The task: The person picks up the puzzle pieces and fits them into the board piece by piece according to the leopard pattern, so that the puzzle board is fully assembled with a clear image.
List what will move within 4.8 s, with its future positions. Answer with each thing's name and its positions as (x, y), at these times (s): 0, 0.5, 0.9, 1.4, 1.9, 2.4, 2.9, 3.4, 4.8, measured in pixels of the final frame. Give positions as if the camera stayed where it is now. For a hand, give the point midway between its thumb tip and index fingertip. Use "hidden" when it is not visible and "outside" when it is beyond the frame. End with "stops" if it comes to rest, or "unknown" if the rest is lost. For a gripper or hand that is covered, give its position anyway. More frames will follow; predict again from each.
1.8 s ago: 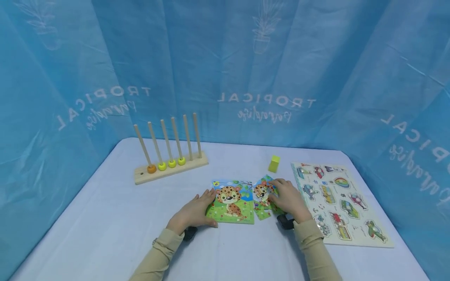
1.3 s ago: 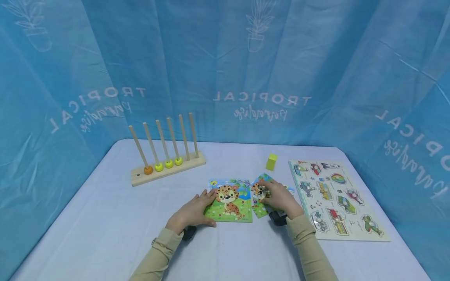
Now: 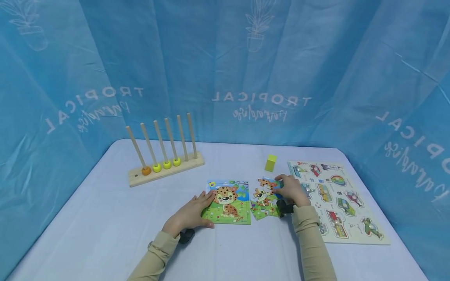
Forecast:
sky and tree corner puzzle piece: (278, 184) (266, 182) (279, 180) (252, 183) (241, 186) stops
leopard forehead puzzle piece: (265, 184) (265, 184) (265, 184) (265, 183) (265, 182) (265, 181) (268, 182) (249, 180) (227, 188)
right hand: (269, 184) (269, 183) (268, 181) (247, 178) (234, 185) (255, 178) (261, 179) (247, 175) (223, 186)

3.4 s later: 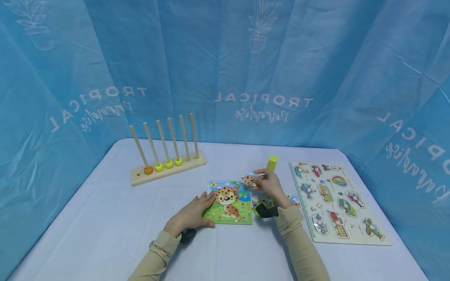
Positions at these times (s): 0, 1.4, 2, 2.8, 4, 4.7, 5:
leopard forehead puzzle piece: (250, 180) (229, 187) stops
blue and green edge puzzle piece: hidden (281, 198) (281, 198) (282, 191) (246, 192) (244, 198) (244, 198)
right hand: (249, 175) (225, 185) (228, 186) (272, 189) (246, 188) (236, 195) (237, 194)

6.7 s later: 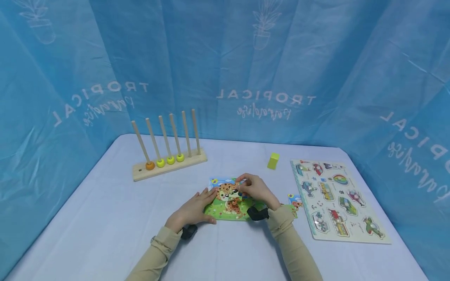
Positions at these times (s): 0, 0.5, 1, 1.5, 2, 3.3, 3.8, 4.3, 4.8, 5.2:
leopard cheek and grass puzzle piece: hidden hidden hidden (260, 198) (258, 186) (220, 195) (221, 194) (220, 194) (218, 196) (216, 196)
right hand: (232, 184) (225, 189) (227, 186) (254, 193) (251, 185) (216, 191) (218, 187) (220, 188) (222, 188) (253, 189)

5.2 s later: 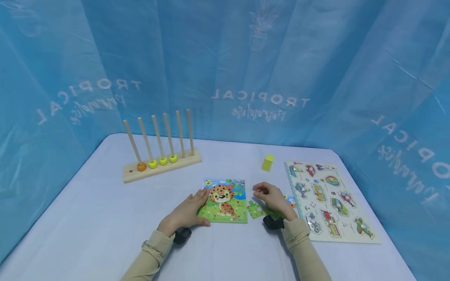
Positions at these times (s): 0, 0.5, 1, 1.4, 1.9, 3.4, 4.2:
green grass corner puzzle piece: (255, 209) (255, 208) (257, 206) (257, 203) (236, 197) (210, 213) (210, 213)
right hand: (247, 191) (244, 205) (252, 205) (255, 203) (235, 195) (224, 194) (263, 206)

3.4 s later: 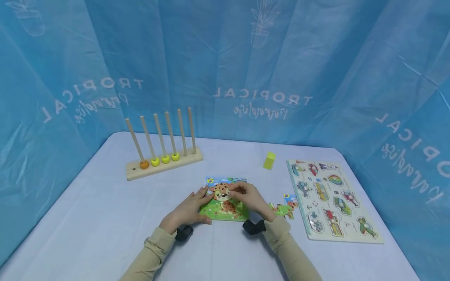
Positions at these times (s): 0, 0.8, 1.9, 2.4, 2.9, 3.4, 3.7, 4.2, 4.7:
leopard paws puzzle piece: (275, 208) (271, 204) (231, 195) (224, 208) (226, 210) stops
leopard tail and grass corner puzzle piece: (285, 211) (285, 211) (285, 211) (285, 211) (285, 211) (263, 204) (265, 204) (260, 204) (245, 208)
right hand: (225, 192) (264, 205) (229, 194) (219, 203) (222, 201) (254, 202) (254, 203) (254, 195) (241, 199)

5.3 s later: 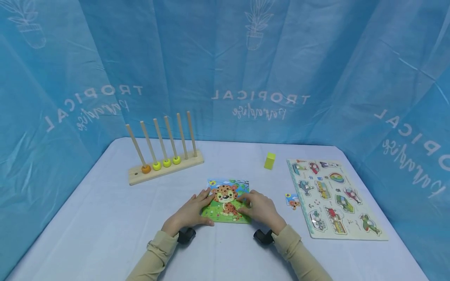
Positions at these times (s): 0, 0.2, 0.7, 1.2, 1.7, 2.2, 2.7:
sky and leopard ear corner puzzle piece: (292, 201) (292, 201) (292, 201) (290, 198) (282, 201) (238, 181) (216, 182)
right hand: (232, 205) (233, 205) (240, 202) (283, 196) (274, 201) (233, 179) (213, 178)

